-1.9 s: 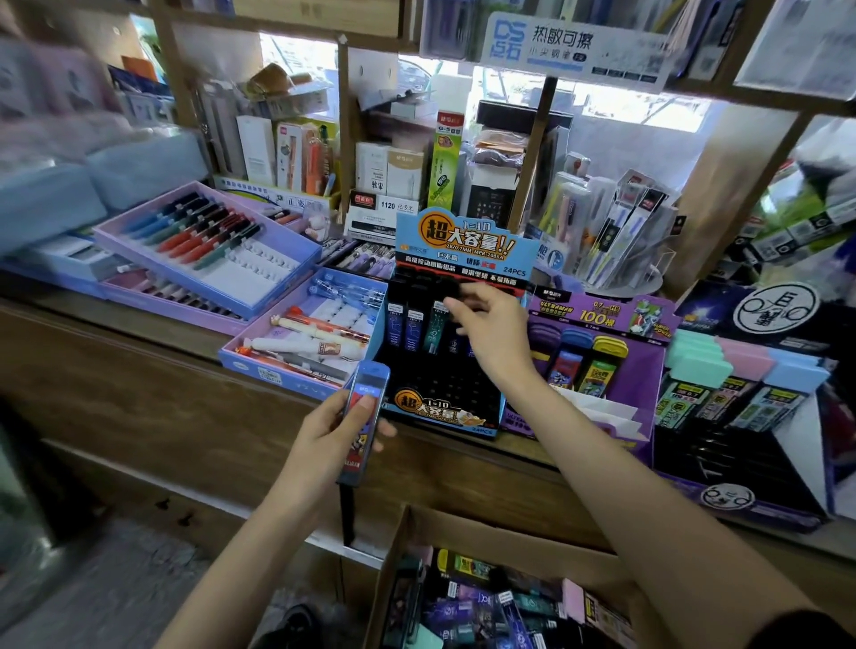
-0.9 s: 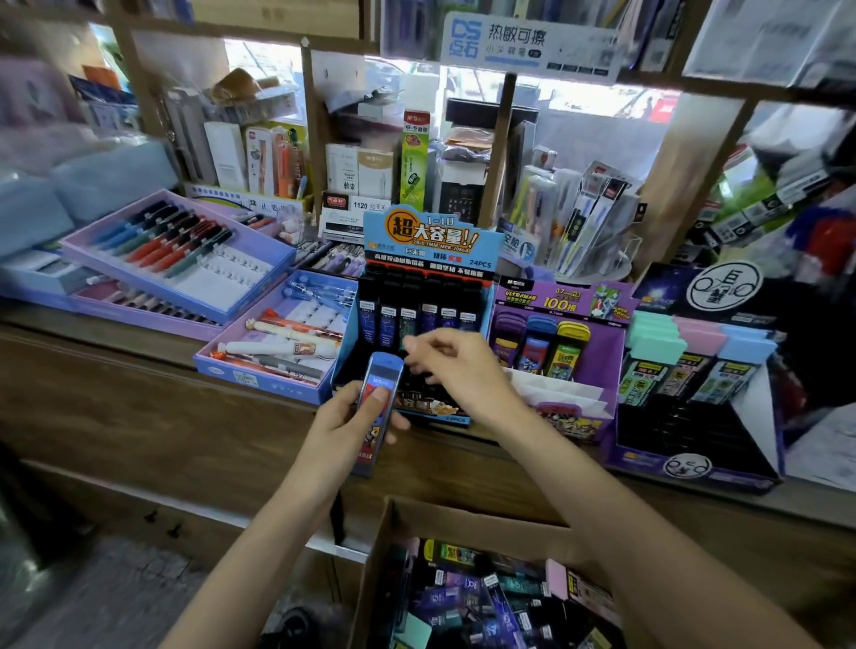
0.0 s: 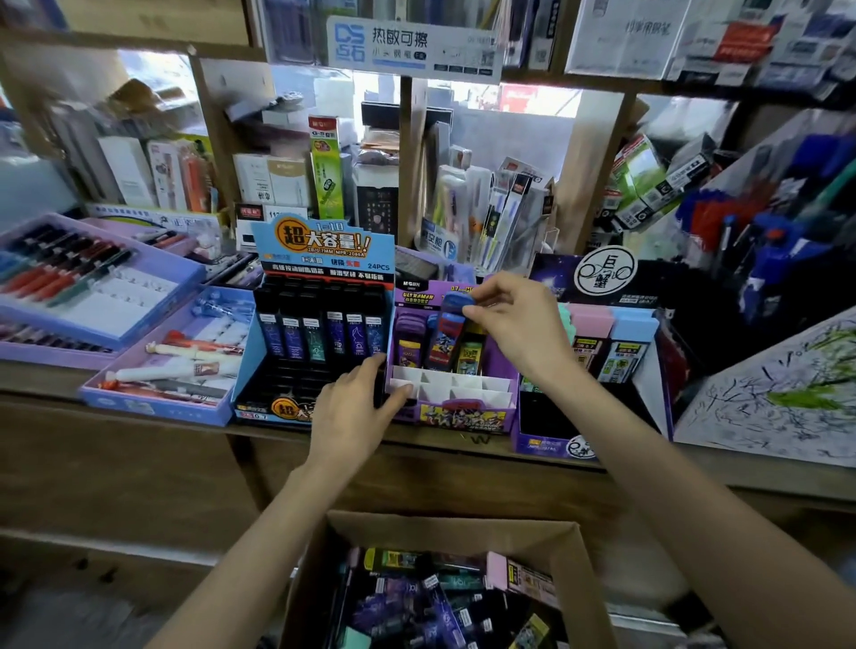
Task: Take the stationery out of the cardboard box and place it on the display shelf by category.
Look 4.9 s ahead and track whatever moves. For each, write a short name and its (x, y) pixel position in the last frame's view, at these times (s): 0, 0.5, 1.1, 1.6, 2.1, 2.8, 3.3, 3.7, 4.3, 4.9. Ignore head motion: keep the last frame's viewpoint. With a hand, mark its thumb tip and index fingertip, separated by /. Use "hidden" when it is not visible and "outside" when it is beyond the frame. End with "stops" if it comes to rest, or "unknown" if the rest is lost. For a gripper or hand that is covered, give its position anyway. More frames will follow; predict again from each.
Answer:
blue cartoon lead case: (448, 331) (440, 349) stops
teal cartoon lead case: hidden hidden hidden hidden (386, 619) (390, 630) outside (376, 633) (388, 616) (412, 612)
teal cartoon lead case: hidden hidden hidden hidden (348, 616) hidden hidden outside outside outside
blue-violet lead tube with black cap: hidden hidden hidden hidden hidden hidden outside (461, 646) (494, 644) outside
left hand: (407, 379)/(382, 347) (406, 379)/(382, 347) (399, 612)/(395, 583) (392, 637)/(349, 583) outside/(389, 610) (396, 640)/(360, 619) outside/(378, 648) (385, 627)/(374, 625) (397, 602)/(401, 589) (423, 595)/(427, 580)
right hand: (463, 308)/(470, 303) (447, 334)/(455, 312) (520, 611)/(515, 598) (506, 643)/(525, 607) outside/(497, 625) (468, 636)/(493, 596) (455, 645)/(471, 630) (448, 622)/(459, 609) (502, 642)/(496, 613) outside/(511, 627)

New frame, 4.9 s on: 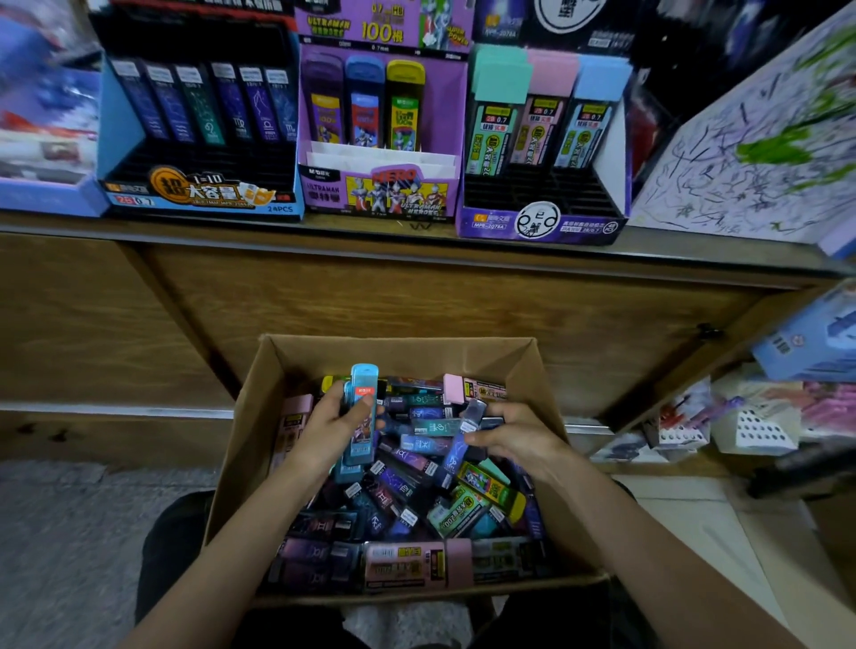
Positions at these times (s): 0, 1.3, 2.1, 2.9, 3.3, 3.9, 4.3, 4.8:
teal cartoon lead case: (361, 412) (368, 373) (137, 182) (79, 198) (76, 185) (88, 183) (83, 203) (89, 202)
teal cartoon lead case: (349, 447) hidden (142, 233) (88, 243) (90, 232) (98, 222) (88, 234) (94, 233)
blue-violet lead tube with black cap: (460, 440) (452, 327) (271, 26) (229, 101) (219, 91) stops
blue-pink lead tube with black cap: (425, 444) (378, 422) (188, 219) (138, 223) (138, 206) (217, 77) (250, 80) (251, 98)
green lead tube with black cap: (431, 427) (389, 374) (166, 147) (102, 154) (97, 137) (97, 126) (86, 140) (92, 134)
left hand: (370, 396)/(374, 384) (395, 398)/(393, 371) (175, 176)/(168, 150) (110, 186)/(108, 160) (106, 167)/(105, 144) (103, 154)/(107, 138) (96, 165)/(102, 150) (95, 161)/(108, 151)
right hand: (465, 443)/(458, 419) (458, 315)/(453, 292) outside (221, 65)/(231, 59) (215, 44)/(242, 83) outside (241, 12)/outside (239, 43)/(239, 32)

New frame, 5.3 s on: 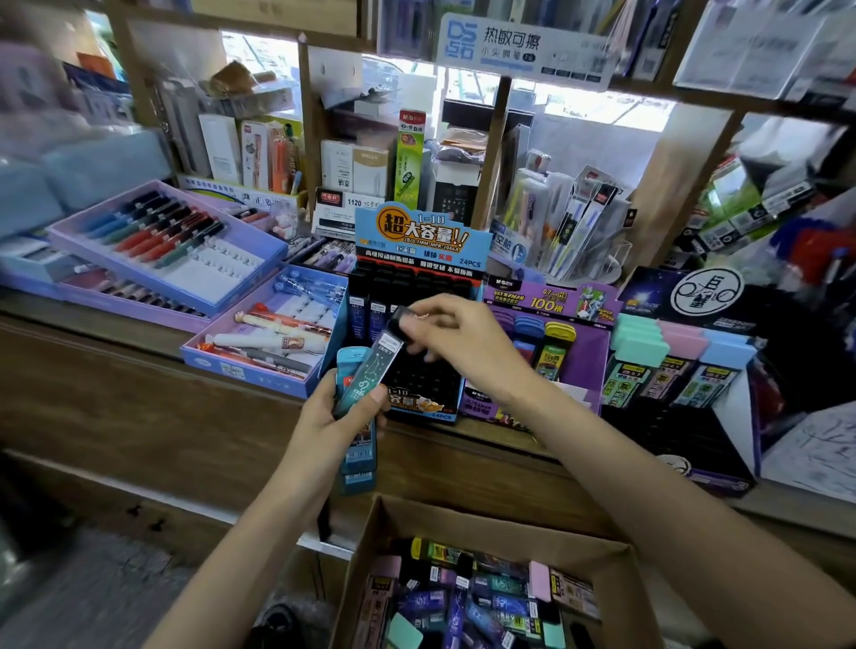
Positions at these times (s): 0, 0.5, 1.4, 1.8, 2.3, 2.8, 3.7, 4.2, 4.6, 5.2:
teal cartoon lead case: (356, 411) (360, 411) (360, 412) (363, 411) (367, 402) (491, 392) (554, 354) (582, 337) stops
teal cartoon lead case: (357, 446) (363, 451) (355, 449) (355, 448) (355, 441) (445, 435) (589, 332) (587, 355) (580, 366) (580, 366)
green lead tube with black cap: (373, 364) (454, 303) (455, 326) (454, 332) stops
left hand: (382, 392)/(382, 370) (379, 395)/(382, 381) (373, 399)/(378, 382) (375, 399)/(382, 380) (382, 393)/(388, 374) (457, 384)/(476, 381) (585, 300)/(595, 292) (588, 334)/(586, 315) (561, 365)/(568, 325) (473, 589)/(475, 564)
right hand: (403, 319)/(401, 316) (480, 278)/(483, 254) (465, 302)/(461, 290) (470, 301)/(462, 288) (427, 311)/(427, 303) (518, 351)/(518, 357) (599, 340)/(601, 322) (639, 433)/(633, 422) (633, 446)/(632, 430) (618, 579)/(603, 564)

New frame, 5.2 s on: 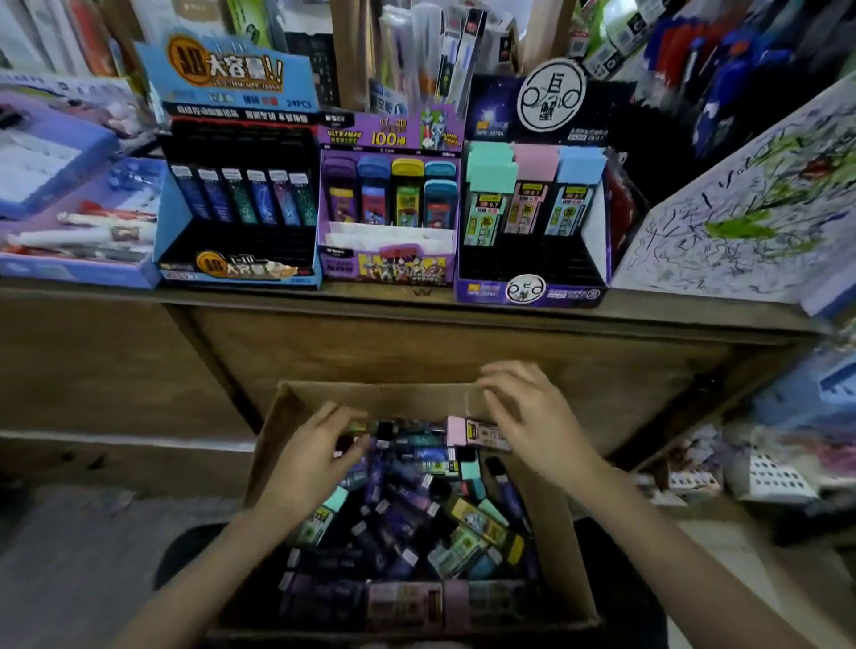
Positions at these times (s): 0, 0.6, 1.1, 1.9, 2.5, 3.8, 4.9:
yellow cartoon lead case: (486, 527) (472, 519) (462, 531) (484, 517) (469, 458) (436, 314) (405, 190)
mint-capped wide lead case: (463, 547) (463, 547) (463, 547) (463, 547) (434, 485) (381, 336) (313, 261)
dark blue lead tube with black cap: hidden hidden hidden (404, 477) (430, 441) (364, 313) (288, 229)
left hand: (365, 435)/(367, 416) (381, 473)/(363, 462) (393, 499)/(358, 455) (409, 502)/(407, 492) (446, 462)/(435, 447) (402, 332)/(385, 317) (308, 245)/(315, 237)
right hand: (485, 395)/(474, 387) (463, 531)/(479, 491) (461, 533)/(457, 513) (473, 506)/(480, 484) (465, 444)/(457, 424) (461, 307)/(457, 301) (409, 185)/(412, 156)

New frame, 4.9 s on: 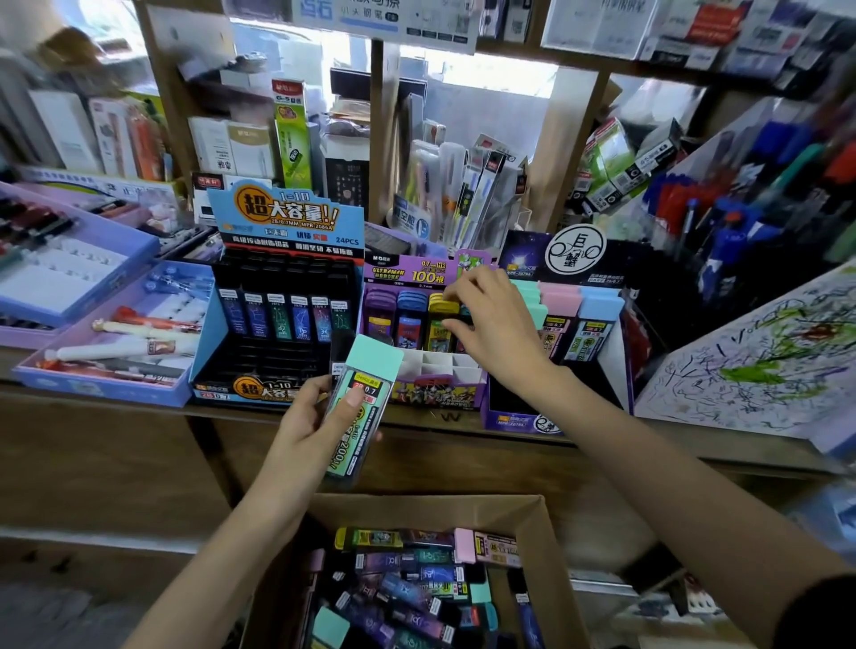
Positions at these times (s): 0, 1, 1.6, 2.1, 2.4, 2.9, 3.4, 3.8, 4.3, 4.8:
mint-capped wide lead case: (358, 405) (505, 345) (518, 339) stops
dark blue lead tube with black cap: (337, 373) (381, 374) (414, 387) (430, 390) (424, 397) (312, 305) (234, 300) (233, 315) stops
purple lead tube with black cap: hidden (364, 364) (398, 376) (413, 378) (410, 384) (219, 401) (135, 421) (153, 415) (204, 381) (249, 308)
left hand: (358, 394)/(359, 376) (373, 368)/(385, 369) (409, 383)/(420, 385) (422, 384)/(436, 387) (417, 386)/(434, 383) (217, 391)/(239, 395) (125, 411)/(142, 417) (145, 405)/(162, 410) (197, 369)/(217, 374) (212, 371)/(197, 358)
right hand: (444, 319)/(448, 293) (533, 314)/(541, 302) (530, 325)/(535, 310) (536, 325)/(556, 318) (438, 365)/(440, 362) (327, 274)/(336, 284) (226, 280)/(235, 271) (224, 293)/(238, 288) (207, 335)/(203, 333) (257, 279)/(256, 273)

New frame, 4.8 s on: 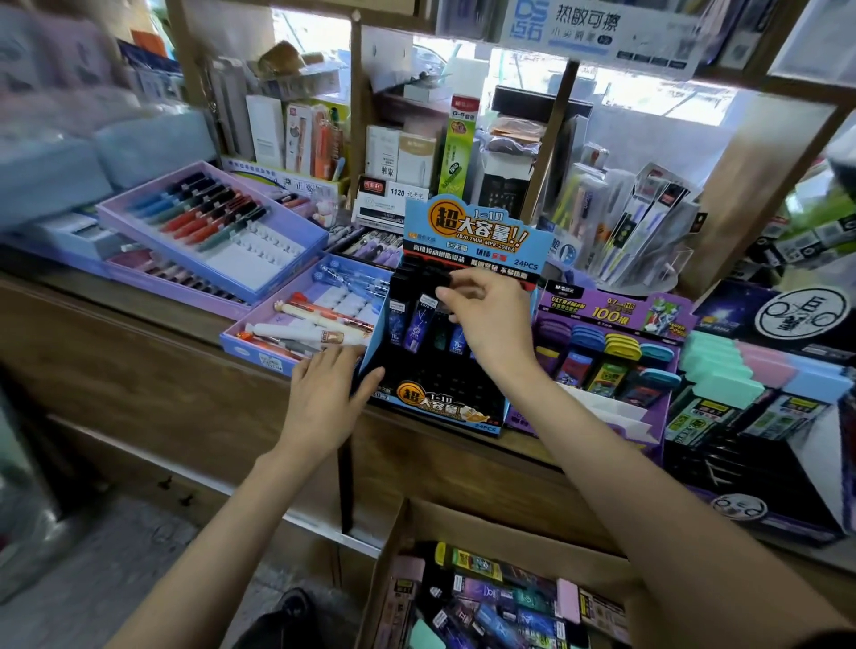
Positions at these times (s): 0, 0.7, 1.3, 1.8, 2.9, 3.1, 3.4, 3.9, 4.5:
pink-capped wide lead case: (400, 599) (400, 599) (400, 599) hidden (473, 645) outside outside outside (475, 619)
pink-capped wide lead case: (593, 610) (593, 610) (593, 610) (593, 610) outside outside outside outside outside
left hand: (377, 368)/(361, 352) (376, 368)/(362, 353) (378, 367)/(364, 343) (456, 577)/(458, 550) outside/(491, 627) outside/(455, 620) outside/(445, 634) outside/(455, 644) (487, 635)/(488, 617)
right hand: (440, 290)/(439, 284) (433, 276)/(435, 261) (426, 302)/(434, 314) (553, 562)/(538, 534) outside/(537, 643) outside outside outside outside

